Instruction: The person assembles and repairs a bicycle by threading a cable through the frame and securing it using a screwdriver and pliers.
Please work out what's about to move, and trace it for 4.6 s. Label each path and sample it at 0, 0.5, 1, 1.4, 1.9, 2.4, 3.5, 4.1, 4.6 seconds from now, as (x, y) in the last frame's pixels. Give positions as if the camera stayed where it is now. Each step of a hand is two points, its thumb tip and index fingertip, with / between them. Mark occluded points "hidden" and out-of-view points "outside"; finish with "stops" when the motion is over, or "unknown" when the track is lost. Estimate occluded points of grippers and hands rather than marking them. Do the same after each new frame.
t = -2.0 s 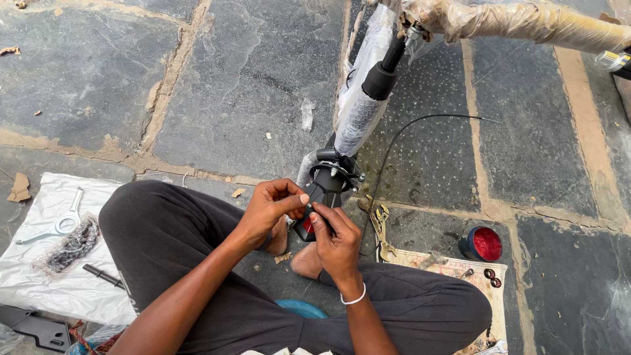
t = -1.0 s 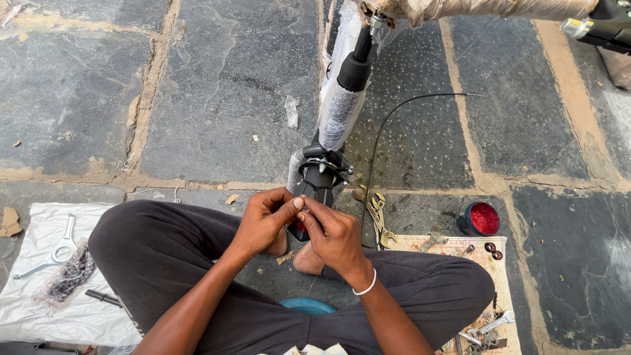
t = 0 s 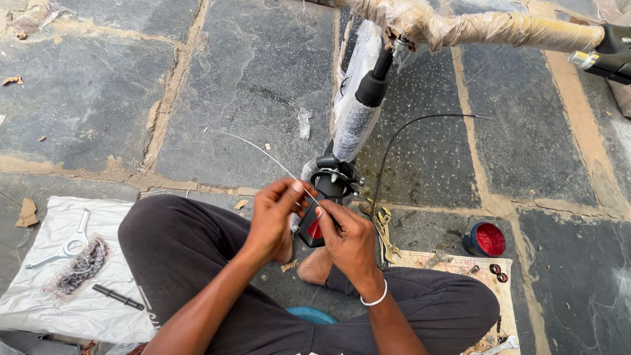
silver inner brake wire: (274, 161) (267, 159) (274, 167) (201, 128) (201, 53) (214, 79) outside outside outside
black brake cable housing: (321, 207) (321, 207) (321, 211) (359, 191) (380, 234) (389, 252) hidden (492, 87) (497, 89)
left hand: (295, 184)/(305, 186) (297, 182)/(304, 181) (293, 183)/(301, 185) (181, 116)/(189, 113) (180, 42)/(190, 47) (214, 71)/(218, 76) outside outside outside
right hand: (317, 209)/(319, 200) (318, 209)/(320, 203) (315, 210)/(317, 201) (355, 194)/(355, 184) (533, 214)/(535, 205) (471, 232)/(469, 230) outside outside outside

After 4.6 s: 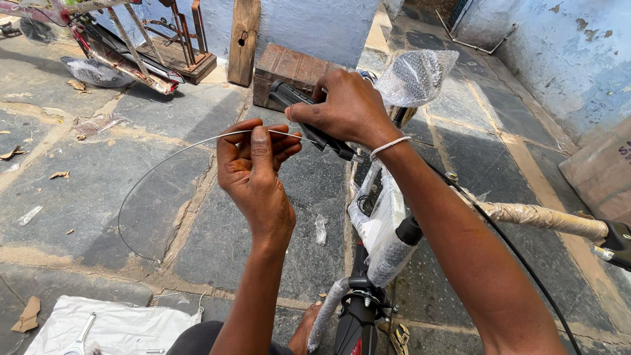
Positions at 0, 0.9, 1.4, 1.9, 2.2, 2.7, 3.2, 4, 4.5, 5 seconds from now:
silver inner brake wire: (177, 153) (222, 151) (242, 158) (411, 188) (388, 158) (248, 118) (303, 139) (330, 112) (331, 114) (315, 116)
black brake cable housing: (518, 256) (520, 255) (476, 255) (440, 251) (417, 248) (379, 244) (391, 244) (384, 260) (379, 263) (377, 267)
left hand: (258, 132)/(259, 125) (288, 139)/(289, 131) (271, 129)/(300, 110) (251, 101)/(283, 90) (227, 101)/(254, 65) (225, 109)/(253, 69) (306, 154)/(317, 109) (317, 151)/(309, 109) (320, 143)/(308, 112) (321, 135)/(305, 109)
right hand: (292, 117)/(321, 113) (289, 108)/(316, 108) (350, 170)/(357, 175) outside outside/(614, 300) (262, 117)/(279, 138) (325, 123)/(337, 131) (317, 112)/(331, 120) (319, 113)/(332, 126) (331, 95)/(343, 98)

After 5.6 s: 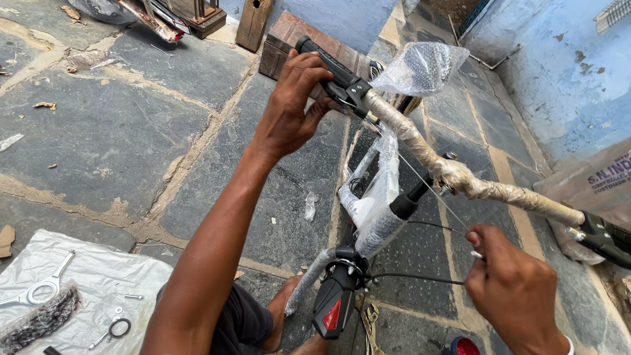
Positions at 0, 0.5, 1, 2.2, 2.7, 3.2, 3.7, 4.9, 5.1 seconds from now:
silver inner brake wire: (424, 182) (427, 188) (424, 201) (402, 203) (446, 232) (405, 214) (391, 220) (450, 247) (440, 223)
black brake cable housing: (414, 277) (429, 284) (434, 298) outside outside outside outside outside (425, 351)
left hand: (338, 100)/(332, 76) (345, 98)/(334, 87) (317, 134)/(328, 90) (436, 311)/(438, 310) (398, 352)/(404, 345) outside/(391, 336) (380, 350)/(381, 333) outside (442, 340)/(445, 335)
right hand: (477, 245)/(470, 230) (480, 268)/(481, 259) (501, 277)/(498, 271) outside outside outside outside outside outside/(409, 353)

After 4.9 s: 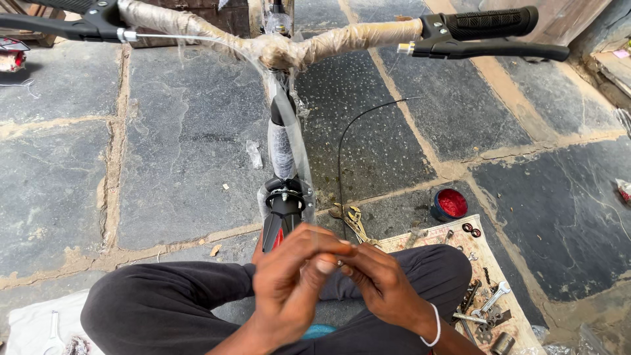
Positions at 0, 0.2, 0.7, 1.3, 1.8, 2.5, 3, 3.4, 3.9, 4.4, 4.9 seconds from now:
silver inner brake wire: (294, 123) (280, 104) (223, 70) hidden hidden hidden hidden hidden (294, 149) (295, 155) (311, 181)
black brake cable housing: (341, 262) (363, 227) (308, 160) (317, 177) (291, 175) (259, 66) (275, 59) (359, 87) (359, 66) (367, 66) (370, 81)
left hand: (335, 252)/(341, 240) (335, 214)/(347, 207) (236, 93)/(254, 92) (34, 9)/(67, 10) (54, 20)/(91, 18) (265, 87)/(269, 82) (298, 96)/(302, 104) (266, 94)/(273, 102) (284, 186)/(287, 168) (287, 188)/(292, 167) (262, 199)/(263, 191)
right hand: (345, 268)/(341, 255) (352, 244)/(350, 236) (312, 159)/(302, 143) (199, 38)/(175, 35) (192, 62)/(182, 33) (301, 147)/(310, 124) (315, 149)/(317, 136) (318, 161)/(317, 162) (294, 131)/(296, 134) (295, 132)/(298, 135) (315, 189)/(308, 179)

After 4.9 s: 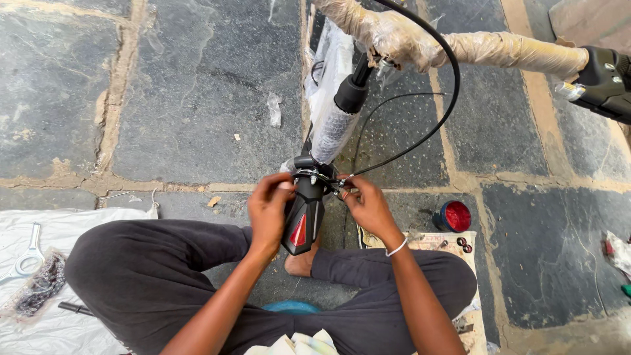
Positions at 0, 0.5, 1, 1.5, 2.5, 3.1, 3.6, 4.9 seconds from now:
silver inner brake wire: (342, 181) (337, 192) (343, 195) (345, 196) (348, 197) (349, 200) (350, 199) (348, 183)
black brake cable housing: (455, 99) (450, 112) (448, 118) (453, 117) (461, 110) (464, 112) (463, 108) (426, 122)
left hand: (286, 188)/(288, 177) (314, 219)/(323, 218) (326, 205)/(329, 205) (330, 208)/(335, 209) (331, 207)/(342, 207) (327, 207)/(337, 209) (329, 206)/(341, 207) (332, 208)/(333, 210)
right hand: (345, 192)/(340, 178) (339, 205)/(333, 200) (346, 208)/(336, 199) (353, 205)/(335, 199) (357, 209)/(340, 205) (357, 216)/(341, 209) (358, 215)/(340, 207) (353, 190)/(352, 181)

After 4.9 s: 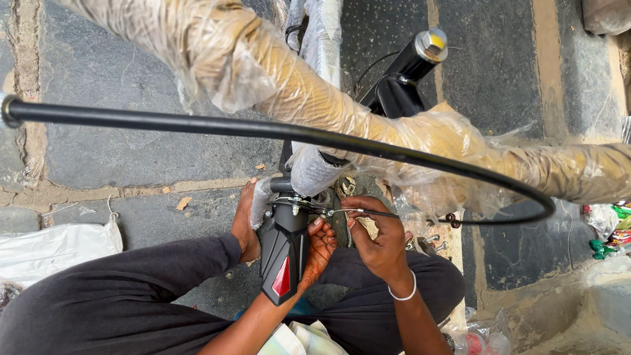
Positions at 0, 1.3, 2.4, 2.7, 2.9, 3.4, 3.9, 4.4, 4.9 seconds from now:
silver inner brake wire: (341, 210) (356, 212) (359, 211) (360, 212) (363, 210) (369, 209) (371, 209) (341, 209) (342, 212)
black brake cable housing: (463, 171) (518, 118) (479, 220) (479, 220) (479, 220) (479, 220) (479, 220) (465, 250) (481, 216)
left hand: (319, 219)/(321, 221) (325, 222)/(331, 224) (325, 223)/(332, 224) (325, 221)/(327, 222) (325, 221)/(327, 222) (326, 220)/(330, 222) (329, 220)/(335, 221) (329, 219)/(336, 221) (325, 222)/(330, 222)
right hand: (347, 219)/(346, 208) (334, 223)/(338, 222) (337, 222)/(343, 219) (337, 220)/(342, 219) (340, 220)/(344, 218) (343, 218)/(349, 213) (342, 215)/(346, 218) (340, 212)/(344, 205) (338, 218)/(347, 220)

